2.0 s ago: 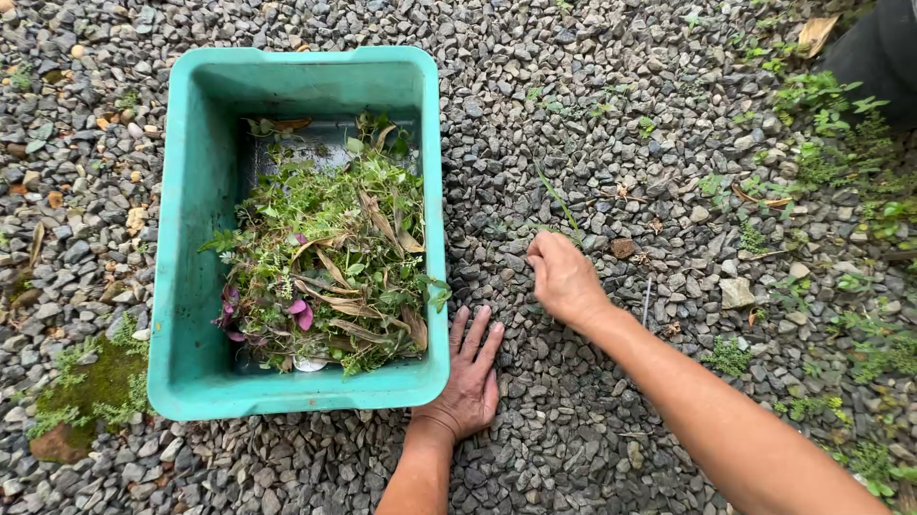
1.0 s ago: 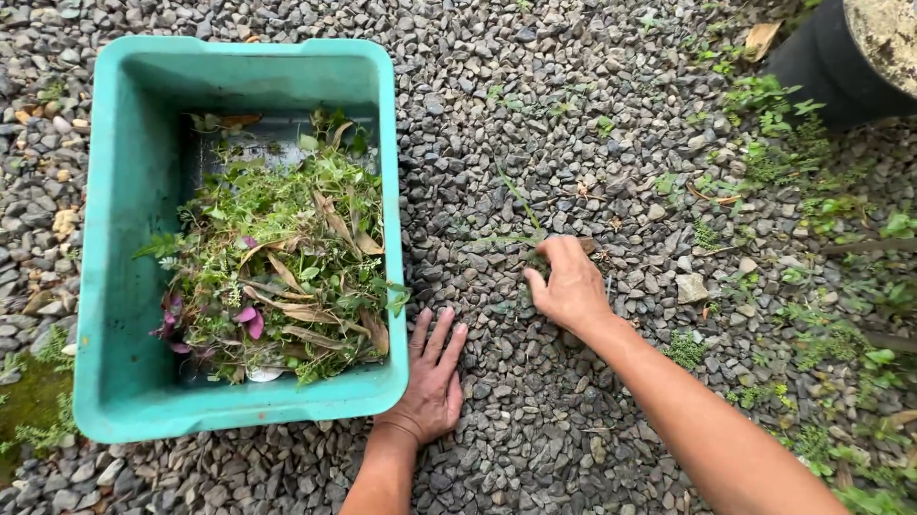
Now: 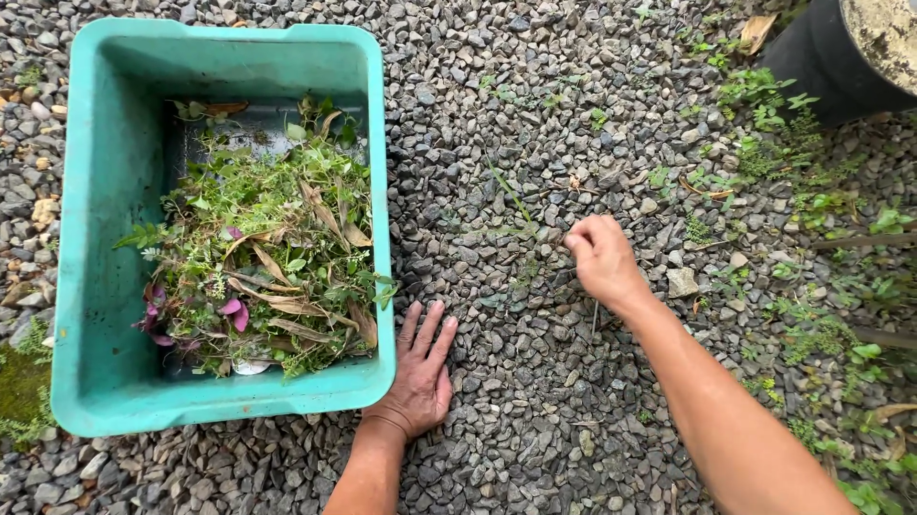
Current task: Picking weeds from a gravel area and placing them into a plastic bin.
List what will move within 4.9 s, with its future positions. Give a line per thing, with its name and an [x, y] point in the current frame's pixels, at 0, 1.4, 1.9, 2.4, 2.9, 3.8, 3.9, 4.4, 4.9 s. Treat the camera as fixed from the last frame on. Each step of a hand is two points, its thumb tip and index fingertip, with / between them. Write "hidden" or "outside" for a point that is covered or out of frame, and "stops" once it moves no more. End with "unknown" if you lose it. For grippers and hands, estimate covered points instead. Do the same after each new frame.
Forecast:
long-bladed grass weed: [519, 212] [519, 212] [519, 212] [519, 212] [519, 212] [556, 258] [543, 274] [529, 275] [265, 445]
left hand: [442, 370]/[453, 320] [442, 371]/[456, 319] [443, 370]/[458, 319] [444, 372]/[457, 321] [445, 375]/[455, 323] [444, 370]/[455, 320] [443, 370]/[453, 319] [436, 371]/[444, 314] [465, 415]/[457, 360]
right hand: [572, 237]/[576, 238] [537, 276]/[541, 278] [505, 314]/[516, 296] [507, 304]/[516, 301] [559, 239]/[560, 227] [580, 278]/[583, 265] [562, 300]/[567, 276] [545, 292]/[551, 287] [358, 470]/[327, 401]

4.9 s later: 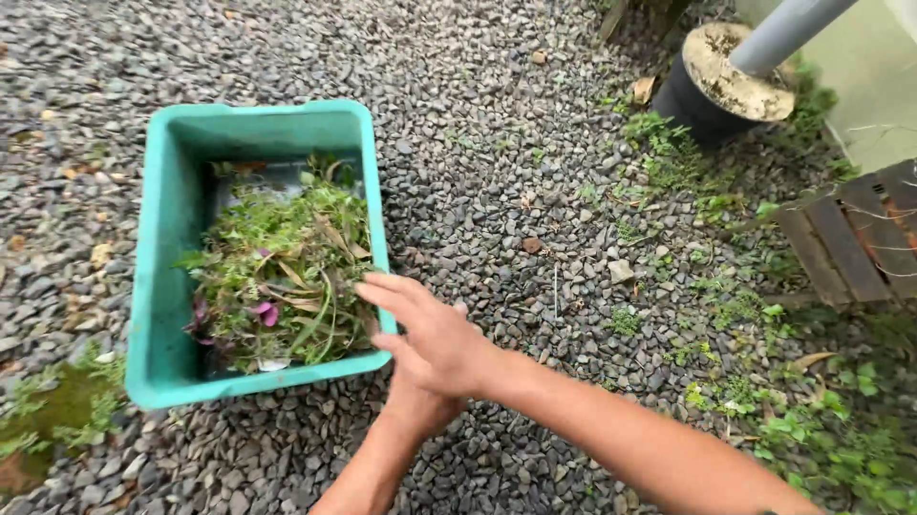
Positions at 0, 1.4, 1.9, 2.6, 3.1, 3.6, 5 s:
teal plastic bin: [258, 250] [425, 223] [456, 236] [535, 300] stops
left hand: [453, 346]/[447, 300] [408, 375]/[400, 365] [428, 398]/[421, 370] outside outside outside outside

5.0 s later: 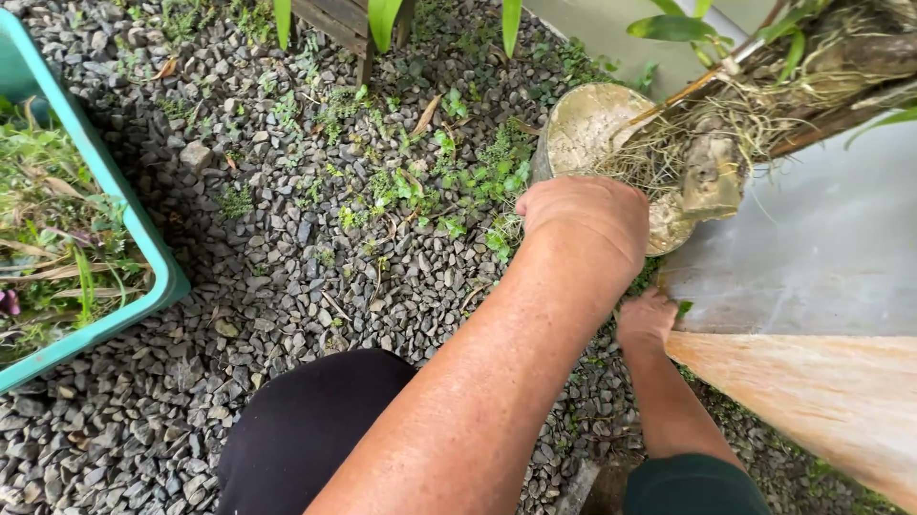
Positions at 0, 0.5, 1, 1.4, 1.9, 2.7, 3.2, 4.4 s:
bunch of leafy green weeds: [662, 298] [636, 307] [612, 316] [605, 311] hidden hidden hidden [530, 274]
left hand: [608, 262]/[601, 215] [611, 261]/[603, 213] [604, 258]/[598, 218] [592, 243]/[590, 222] [595, 254]/[590, 219] [596, 255]/[590, 222] [594, 247]/[589, 217] [545, 180]/[548, 174]
right hand: [632, 315]/[641, 311] [621, 309]/[627, 306] [575, 313]/[615, 322] [591, 315]/[597, 321] [615, 280]/[602, 271] [574, 286]/[577, 276] [586, 282]/[569, 276] [512, 274]/[529, 265]

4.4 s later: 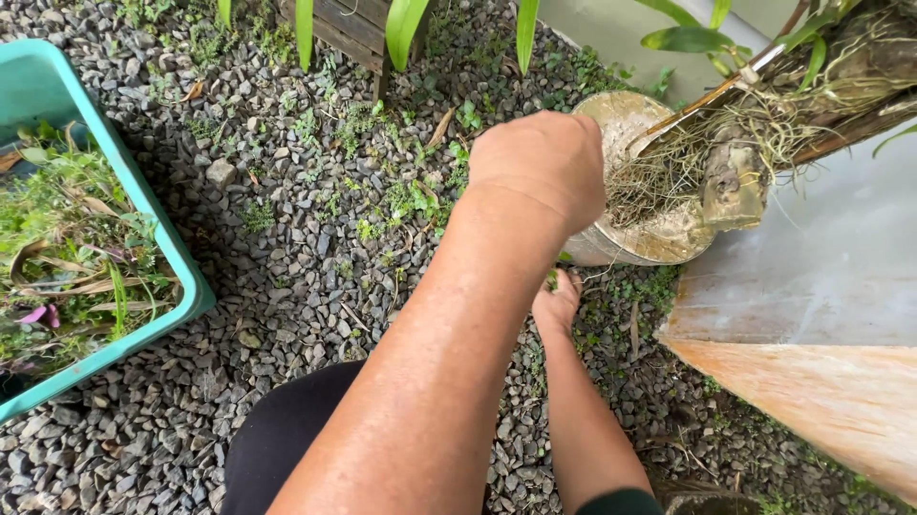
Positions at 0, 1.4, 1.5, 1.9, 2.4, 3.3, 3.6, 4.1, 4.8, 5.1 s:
bunch of leafy green weeds: [553, 278] [449, 313] [475, 285] [510, 258] [325, 311] [33, 288] hidden hidden hidden hidden
left hand: [572, 179]/[575, 174] [504, 211]/[499, 204] [364, 224]/[364, 213] [228, 383]/[226, 358] [264, 427]/[240, 364] [258, 428]/[242, 365] [264, 429]/[246, 362] [317, 396]/[240, 353] [318, 399]/[245, 348] [316, 398]/[245, 347]
right hand: [535, 277]/[552, 268] [442, 318]/[444, 317] [458, 299]/[475, 291] [510, 269]/[519, 260] [307, 338]/[312, 319] [243, 294]/[252, 258] [531, 275]/[533, 234] [480, 246]/[476, 227] [519, 183]/[528, 145] [531, 182]/[534, 177]

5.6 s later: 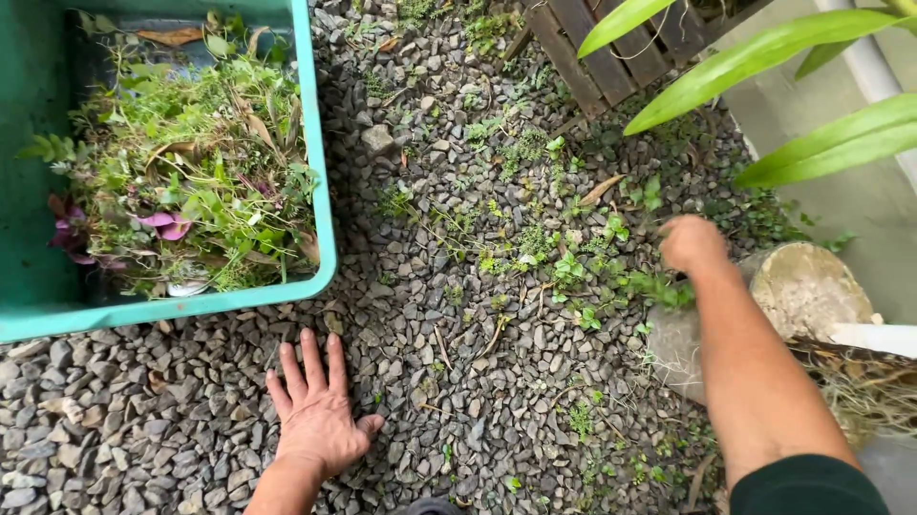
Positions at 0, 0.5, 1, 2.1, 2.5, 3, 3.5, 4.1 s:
clump of weeds with roots: [652, 283] [627, 306] [629, 295] [611, 289] [608, 275] [613, 278] [591, 315] [617, 312]
right hand: [670, 247]/[666, 233] [652, 306]/[654, 298] [650, 278]/[664, 274] [610, 307]/[623, 304] [615, 284]/[614, 284] [608, 278]/[628, 271] [597, 333]/[605, 292] [605, 309]/[607, 303]

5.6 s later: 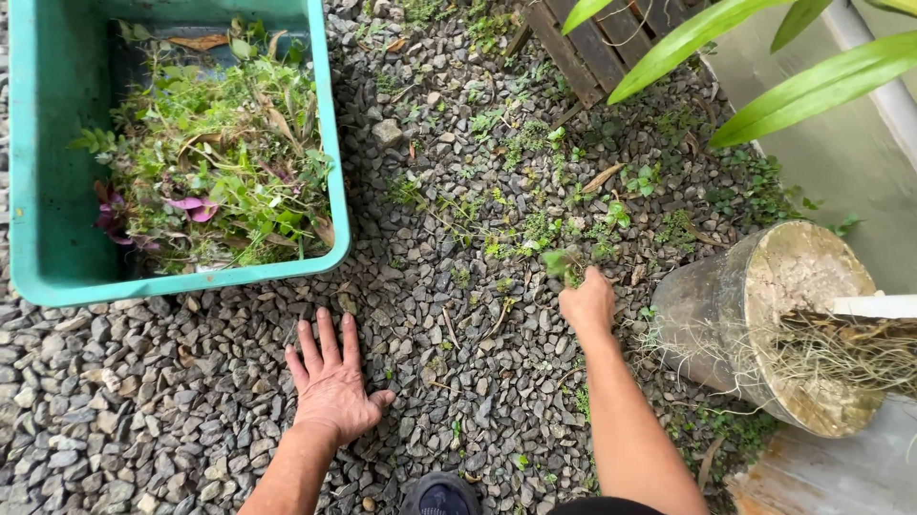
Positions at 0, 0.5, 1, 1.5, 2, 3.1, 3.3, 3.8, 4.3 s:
clump of weeds with roots: [562, 266] [537, 274] [545, 280] [461, 189] [90, 101] [140, 169] [140, 169] hidden hidden
left hand: [391, 396]/[343, 313] [388, 396]/[341, 313] [387, 396]/[340, 314] [384, 395]/[336, 312] [385, 394]/[337, 313] [387, 389]/[338, 306] [385, 391]/[335, 308] [378, 378]/[329, 298] [381, 381]/[331, 299]
right hand: [565, 279]/[587, 276] [549, 299]/[541, 263] [548, 291]/[546, 282] [447, 217]/[450, 196] [123, 131]/[131, 127] [185, 190]/[179, 144] [420, 203]/[438, 171] [572, 442]/[579, 437] [577, 391]/[580, 383]

